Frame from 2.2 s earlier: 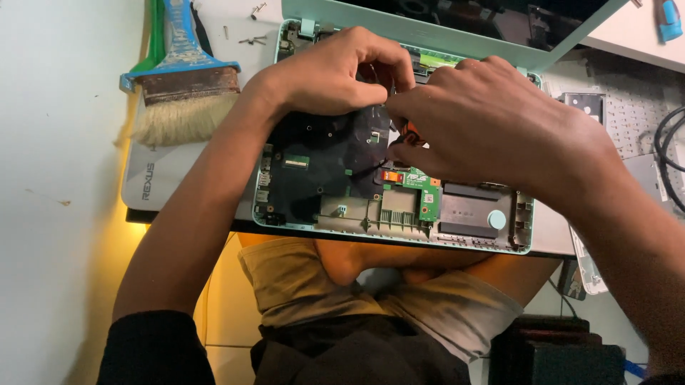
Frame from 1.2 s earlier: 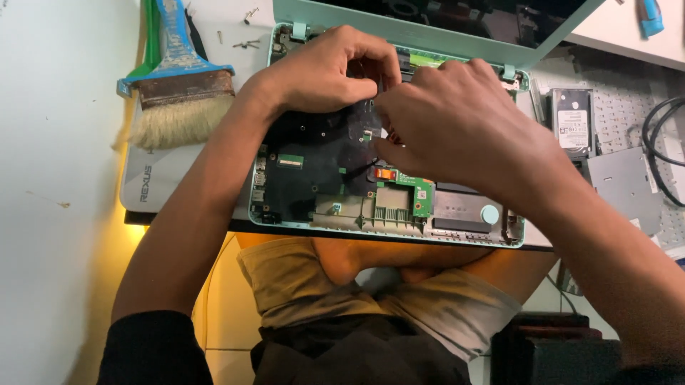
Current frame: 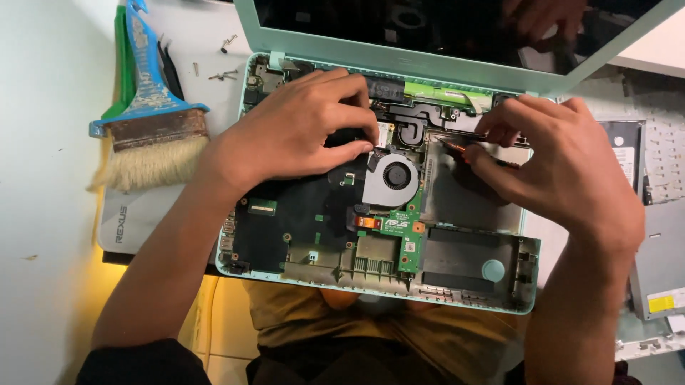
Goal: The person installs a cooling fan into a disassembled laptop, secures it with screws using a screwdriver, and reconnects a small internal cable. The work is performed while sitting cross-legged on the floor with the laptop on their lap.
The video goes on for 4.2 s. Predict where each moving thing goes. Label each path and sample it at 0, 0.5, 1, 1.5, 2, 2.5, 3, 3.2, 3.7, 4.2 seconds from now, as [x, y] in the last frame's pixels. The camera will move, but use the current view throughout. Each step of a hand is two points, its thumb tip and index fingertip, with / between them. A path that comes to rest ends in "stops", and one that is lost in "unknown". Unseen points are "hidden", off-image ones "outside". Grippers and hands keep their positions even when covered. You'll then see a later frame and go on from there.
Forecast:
orange and black screwdriver: [495, 163] [496, 177] stops
left hand: [364, 143]/[367, 137] [370, 140]/[366, 129] [353, 129]/[366, 123] [351, 120]/[358, 114] [350, 125]/[374, 104] [349, 134]/[350, 126] [350, 135]/[347, 128] [355, 138]/[351, 129] [355, 134]/[352, 123] [347, 134]/[344, 128]
right hand: [475, 158]/[488, 137] [383, 162]/[385, 147] [391, 152]/[379, 135] [391, 154]/[382, 141] [383, 152]/[382, 142] [384, 150]/[384, 144] [378, 159]/[380, 150] [379, 156]/[381, 146] [383, 158]/[372, 129] [377, 151]/[375, 138]

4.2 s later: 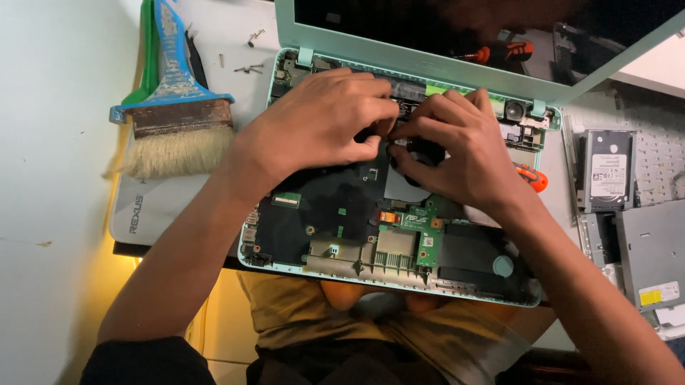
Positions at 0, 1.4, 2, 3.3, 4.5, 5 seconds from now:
left hand: [373, 132]/[371, 127] [372, 143]/[377, 117] [363, 128]/[388, 102] [382, 122]/[402, 105] [374, 129]/[382, 119] [374, 131]/[381, 122]

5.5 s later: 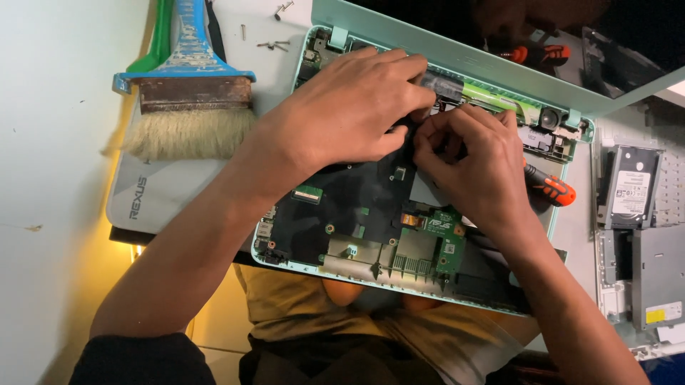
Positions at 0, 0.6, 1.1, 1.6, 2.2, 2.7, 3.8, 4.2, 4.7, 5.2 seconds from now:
left hand: [396, 120]/[404, 110] [395, 117]/[407, 110] [398, 116]/[406, 112] [399, 128]/[413, 120] [395, 132]/[408, 124] [393, 133]/[406, 125] [393, 134]/[404, 125] [395, 132]/[406, 131] stops
right hand: [422, 147]/[428, 140] [428, 145]/[430, 141] [424, 146]/[427, 141] [423, 148]/[428, 142] [427, 154]/[431, 144] [425, 157]/[427, 142] [427, 155]/[428, 134] [432, 160]/[430, 142] [430, 153]/[434, 144] [427, 155]/[432, 141]

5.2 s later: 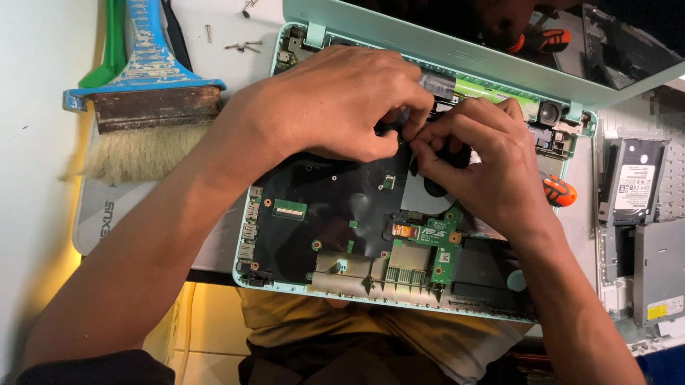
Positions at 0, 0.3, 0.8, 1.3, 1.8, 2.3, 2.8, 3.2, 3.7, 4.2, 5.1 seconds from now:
right hand: [420, 154]/[425, 141] [419, 152]/[425, 143] [420, 152]/[430, 146] [420, 175]/[411, 154] [423, 199]/[406, 159] [458, 161]/[445, 147] [421, 154]/[429, 151] [424, 152]/[428, 152] [421, 149]/[431, 147] [419, 149]/[428, 153] [416, 151]/[433, 160]

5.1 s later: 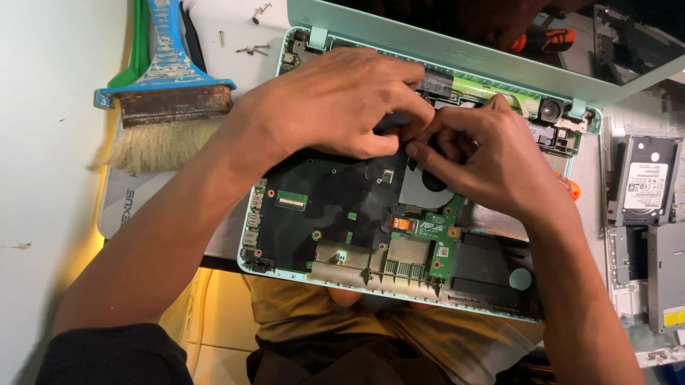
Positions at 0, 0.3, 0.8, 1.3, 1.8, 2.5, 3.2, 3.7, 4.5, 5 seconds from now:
left hand: [387, 135]/[402, 135] [396, 139]/[417, 128] [396, 138]/[415, 132] [398, 135]/[398, 124] [403, 128]/[406, 126] [399, 123]/[391, 123] [385, 125]/[393, 125] [386, 129]/[392, 126] [385, 130]/[394, 128] [396, 129]/[393, 125]
right hand: [415, 148]/[431, 156] [425, 147]/[441, 151] [431, 149]/[434, 149] [433, 152]/[433, 147] [429, 147]/[431, 144] [424, 140]/[428, 132] [424, 135]/[421, 127] [421, 142]/[420, 134] [420, 140]/[425, 123] [424, 140]/[427, 125]

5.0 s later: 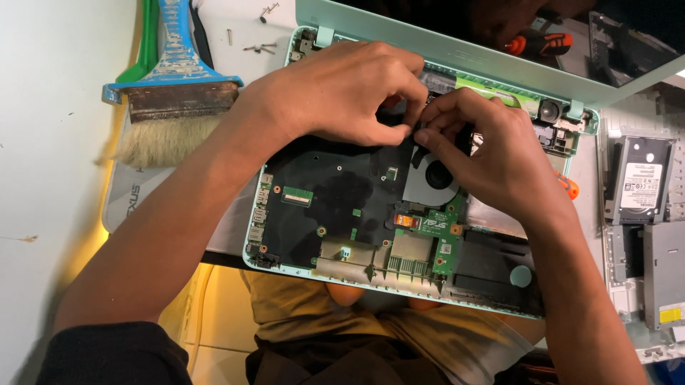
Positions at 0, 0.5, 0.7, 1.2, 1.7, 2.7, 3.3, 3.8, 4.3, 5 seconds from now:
left hand: [399, 129]/[396, 125] [392, 121]/[402, 127] [395, 124]/[398, 127] [391, 126]/[398, 128] [392, 127]/[393, 121] [391, 145]/[421, 127] [398, 139]/[408, 130] [399, 131]/[407, 126] [395, 133]/[400, 133] [400, 141]/[407, 134]
right hand: [426, 141]/[429, 126] [430, 150]/[419, 138] [431, 151]/[418, 138] [437, 152]/[417, 133] [430, 146]/[416, 136] [422, 145]/[439, 134] [428, 147]/[439, 133] [461, 146]/[460, 116] [451, 150]/[449, 131] [438, 155]/[445, 139]

